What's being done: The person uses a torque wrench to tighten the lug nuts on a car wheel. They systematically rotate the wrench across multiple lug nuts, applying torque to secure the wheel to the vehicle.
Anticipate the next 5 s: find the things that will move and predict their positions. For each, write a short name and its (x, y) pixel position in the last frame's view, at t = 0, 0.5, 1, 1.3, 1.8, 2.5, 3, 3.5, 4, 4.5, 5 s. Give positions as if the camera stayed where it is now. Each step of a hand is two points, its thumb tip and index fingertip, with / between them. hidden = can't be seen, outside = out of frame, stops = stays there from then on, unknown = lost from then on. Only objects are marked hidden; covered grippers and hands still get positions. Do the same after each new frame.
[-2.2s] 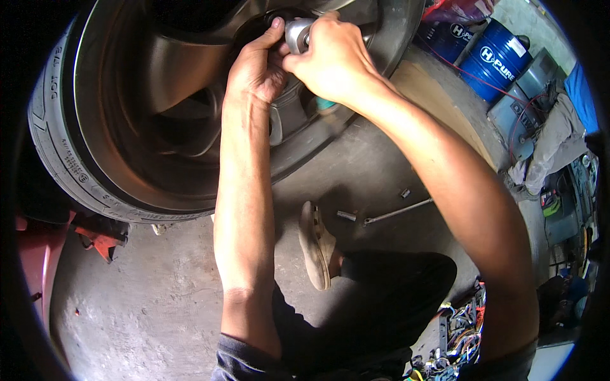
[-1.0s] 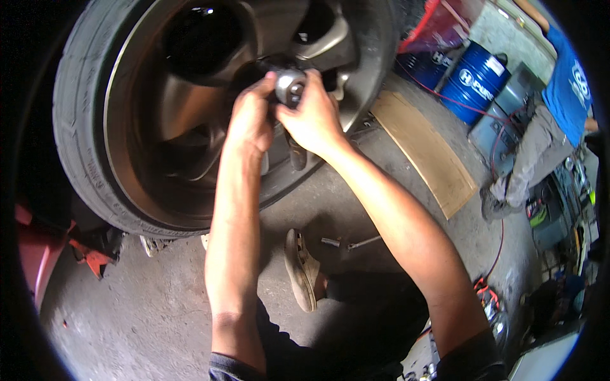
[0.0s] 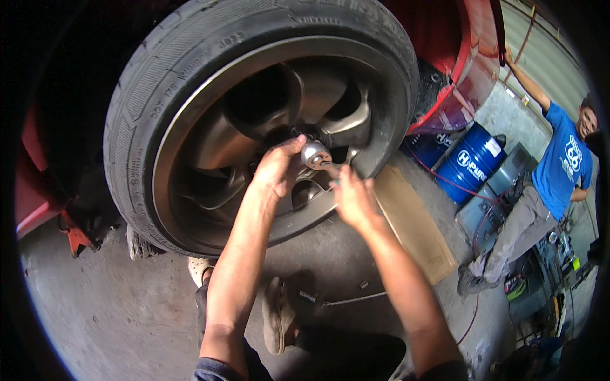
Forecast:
torque wrench with chrome head and grey grip: (338, 172) (329, 175) (345, 164) (347, 153) (308, 185) (304, 183) (355, 136) (286, 189) (350, 115) (358, 141) (363, 141)
left hand: (301, 135)/(308, 140) (305, 133)/(311, 139) (296, 131)/(301, 135) (296, 131)/(303, 136) (294, 145)/(302, 147) (286, 136)/(295, 139) (294, 134)/(295, 139) (289, 132)/(300, 137) (290, 133)/(304, 137) (300, 135)/(311, 141) (290, 127)/(308, 128)
right hand: (336, 182)/(341, 170) (320, 187)/(330, 173) (354, 170)/(356, 156) (360, 159)/(362, 140) (302, 201)/(310, 181) (298, 183)/(306, 170) (364, 136)/(364, 124) (275, 193)/(286, 185) (366, 119)/(364, 100) (366, 141)/(373, 123) (339, 153)/(320, 135)

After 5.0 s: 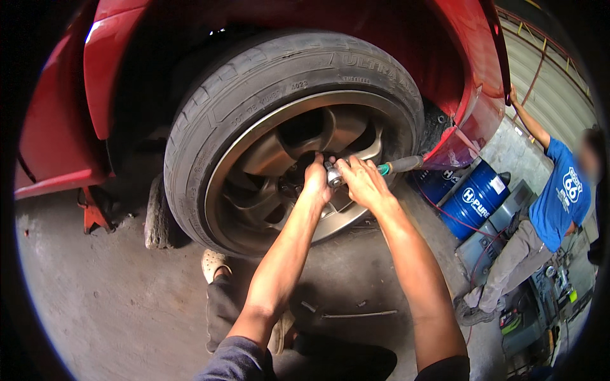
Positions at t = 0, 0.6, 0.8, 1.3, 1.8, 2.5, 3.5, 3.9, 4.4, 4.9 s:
torque wrench with chrome head and grey grip: (374, 170) (371, 193) (355, 183) (350, 175) (332, 192) (298, 224) (296, 218) (333, 163) (283, 216) (327, 157)
left hand: (316, 153)/(330, 155) (308, 177)/(323, 179) (289, 175)/(304, 173) (288, 170)/(303, 168) (283, 173)/(307, 164) (285, 179)/(302, 180) (285, 176)/(299, 176) (283, 174)/(295, 173) (291, 182)/(301, 178) (285, 173)/(292, 173)
right hand: (354, 179)/(340, 162) (345, 202)/(332, 190) (325, 194)/(316, 181) (321, 187)/(311, 175) (319, 194)/(315, 181) (286, 206)/(313, 193) (287, 204)/(308, 200) (306, 190)/(302, 178) (283, 202)/(298, 198) (311, 175)/(313, 169)

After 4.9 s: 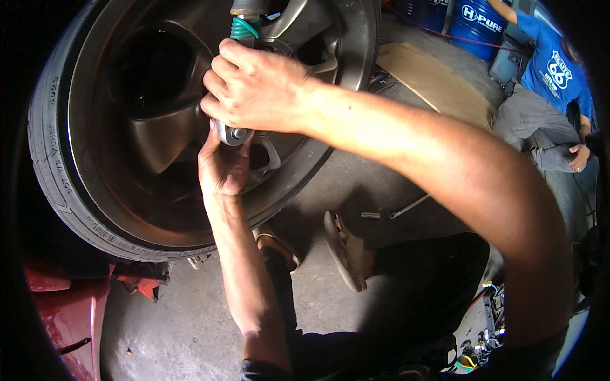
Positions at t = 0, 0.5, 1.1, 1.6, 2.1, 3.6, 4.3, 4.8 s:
torque wrench with chrome head and grey grip: (240, 59) (263, 159) (284, 121) (282, 94) (256, 159) (273, 138) (284, 88) (270, 137)
left hand: (209, 122)/(225, 109) (212, 130)/(224, 121) (211, 117)/(225, 112) (172, 124)/(135, 122) (166, 118)/(147, 108) (211, 118)/(228, 112) stops
right hand: (234, 98)/(229, 90) (244, 152)/(252, 146) (261, 136)/(261, 126) (259, 109)/(262, 111) (238, 159)/(243, 151) (254, 139)/(254, 124) (253, 109)/(257, 103) (254, 146)/(256, 128)

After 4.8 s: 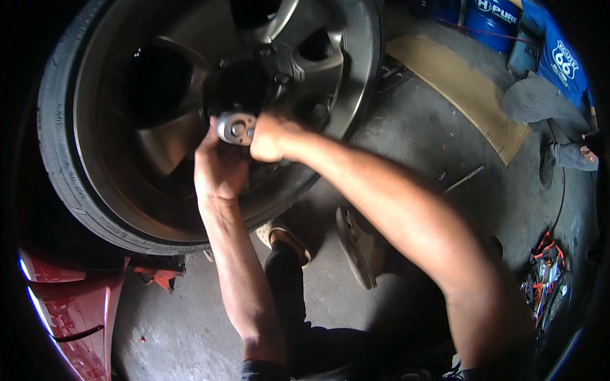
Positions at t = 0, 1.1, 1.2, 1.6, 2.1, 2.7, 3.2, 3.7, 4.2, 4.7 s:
torque wrench with chrome head and grey grip: (274, 136) (265, 158) (276, 91) (276, 138) (264, 83) (275, 87) (259, 64) (261, 61) (280, 107) (274, 130)
right hand: (258, 145)/(261, 127) (253, 151)/(253, 138) (252, 114)/(252, 108) (264, 150)/(266, 144) (255, 107)/(258, 104) (250, 108)/(258, 104) (249, 94)/(255, 93) (249, 96)/(254, 95) (255, 126)/(263, 114) (254, 139)/(261, 129)

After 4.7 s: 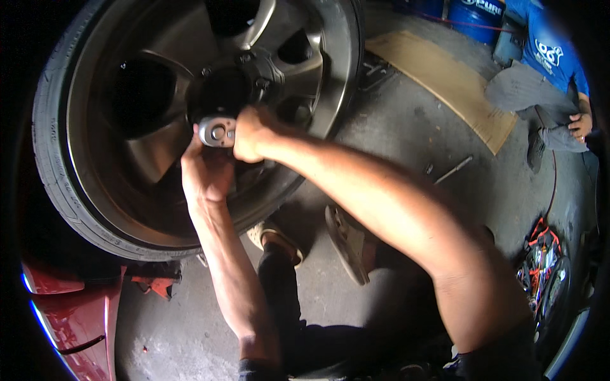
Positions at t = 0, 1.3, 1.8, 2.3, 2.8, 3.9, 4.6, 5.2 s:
torque wrench with chrome head and grey grip: (257, 133) (228, 72) (253, 82) (263, 122) (258, 149) (268, 96) (267, 109) (258, 98)
right hand: (238, 144)/(245, 134) (230, 94)/(233, 94) (235, 103)/(238, 100) (245, 136)/(246, 123) (246, 148)/(244, 127) (247, 107)/(249, 105) (272, 117)/(278, 112) (261, 95)/(268, 95)

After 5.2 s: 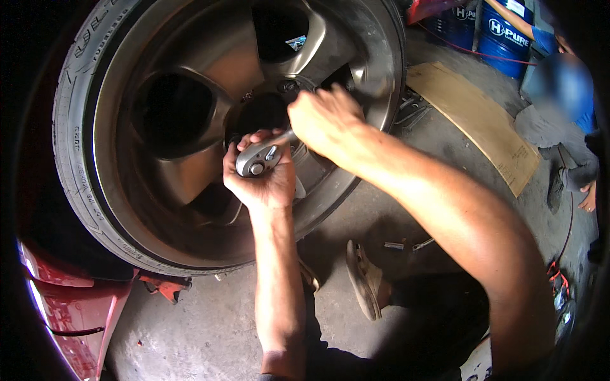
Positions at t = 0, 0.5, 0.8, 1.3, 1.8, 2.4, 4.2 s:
torque wrench with chrome head and grey grip: (300, 131) (302, 182) (309, 148) (306, 147) (296, 126) (301, 136) (334, 137)
left hand: (232, 146)/(240, 150) (246, 140)/(252, 144) (242, 144)/(248, 147) (238, 148)/(246, 151) (237, 151)/(243, 154) (237, 149)/(246, 149) (274, 179)/(285, 161)
right hand: (302, 126)/(309, 127) (290, 168)/(293, 171) (306, 152)/(311, 151) (309, 143)/(314, 145) (311, 121)/(314, 119) (310, 134)/(313, 128) (340, 133)/(344, 130)

